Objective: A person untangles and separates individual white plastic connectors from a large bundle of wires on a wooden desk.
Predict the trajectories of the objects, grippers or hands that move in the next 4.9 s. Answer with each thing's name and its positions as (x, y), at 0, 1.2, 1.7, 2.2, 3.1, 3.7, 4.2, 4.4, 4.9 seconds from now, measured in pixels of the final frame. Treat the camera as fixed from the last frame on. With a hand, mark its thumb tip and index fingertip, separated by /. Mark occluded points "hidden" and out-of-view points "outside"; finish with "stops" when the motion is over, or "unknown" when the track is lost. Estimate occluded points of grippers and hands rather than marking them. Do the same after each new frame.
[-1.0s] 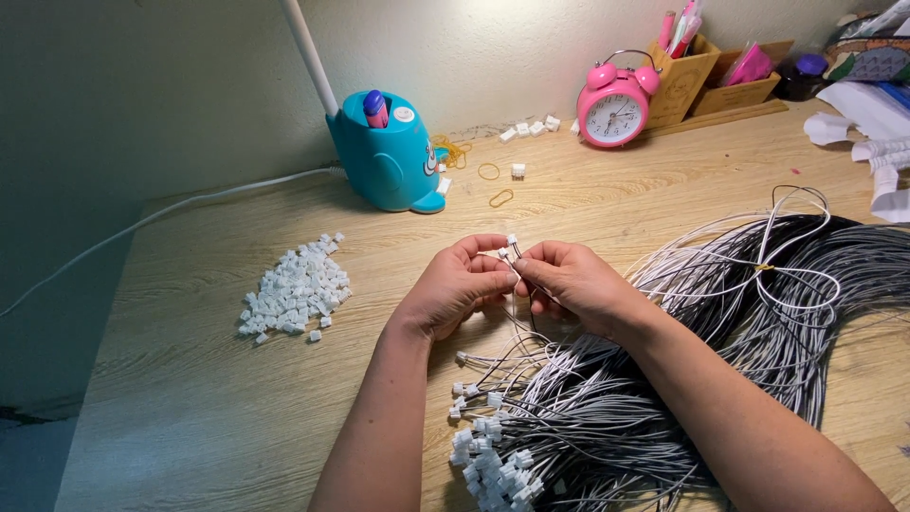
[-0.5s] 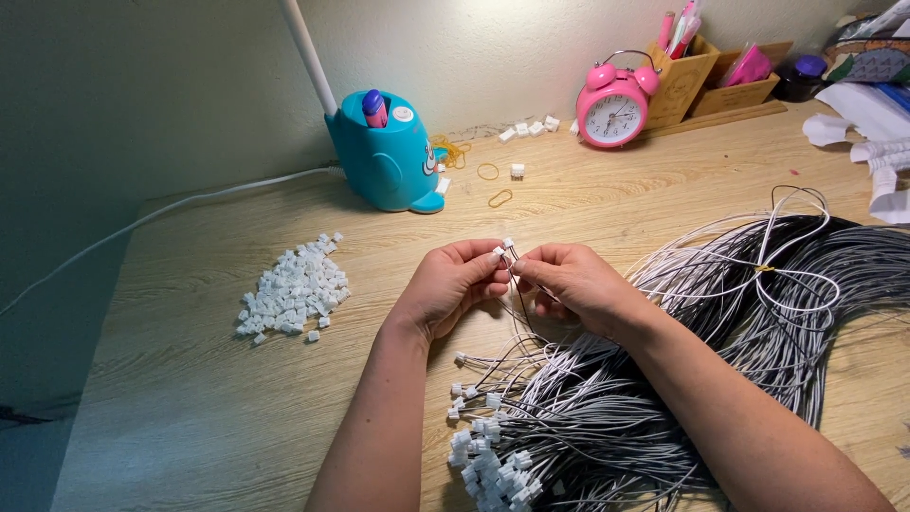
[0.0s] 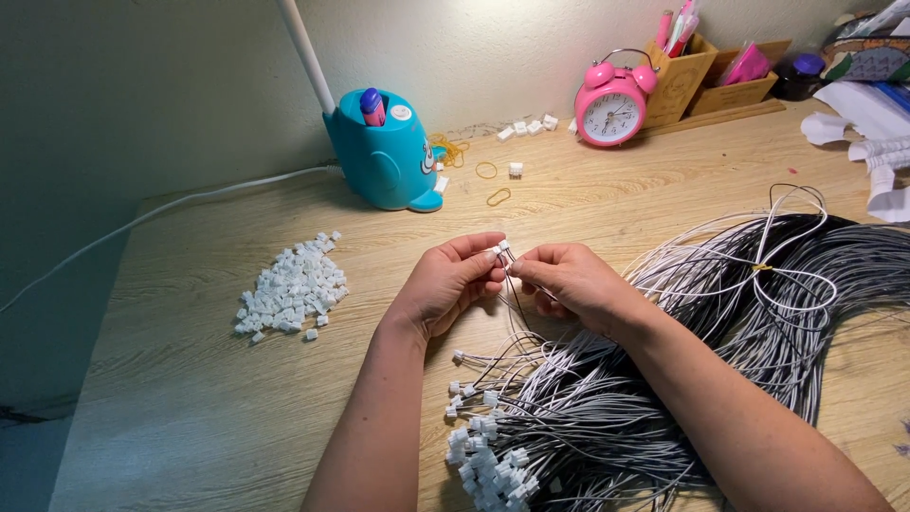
right hand: (514, 270)/(516, 274) (520, 273)/(518, 267) (499, 299)/(518, 288) (520, 287)/(519, 290) (519, 268)/(515, 265) (514, 274)/(517, 278) (517, 267)/(519, 277) stops

